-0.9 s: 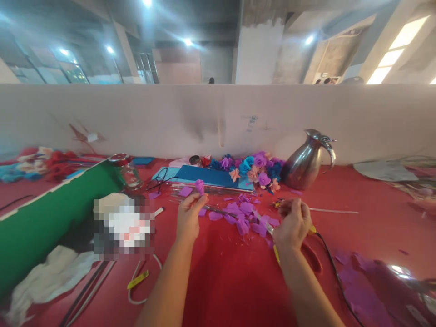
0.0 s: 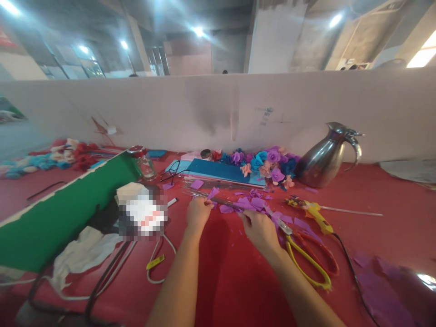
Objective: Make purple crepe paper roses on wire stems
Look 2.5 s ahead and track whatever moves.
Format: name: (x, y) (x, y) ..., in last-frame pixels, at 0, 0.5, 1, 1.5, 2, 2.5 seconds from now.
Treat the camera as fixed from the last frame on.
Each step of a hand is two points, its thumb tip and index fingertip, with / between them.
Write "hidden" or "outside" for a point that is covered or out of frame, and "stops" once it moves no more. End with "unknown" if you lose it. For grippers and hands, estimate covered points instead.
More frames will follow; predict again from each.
purple crepe paper rosebud on wire stem: (213, 193) (227, 200) (226, 193) (212, 186) (207, 186) (222, 193)
purple crepe paper petal: hidden hidden (238, 211) (228, 199) (221, 198) (228, 207)
left hand: (211, 206)/(212, 205) (221, 212)/(224, 213) (234, 209)/(232, 213) (226, 200)/(224, 201) (219, 197)/(218, 198) (226, 206)/(223, 208)
right hand: (244, 215)/(243, 223) (245, 220)/(239, 222) (239, 211)/(242, 213) (242, 214)/(241, 209) (236, 226)/(230, 228) (251, 214)/(247, 213)

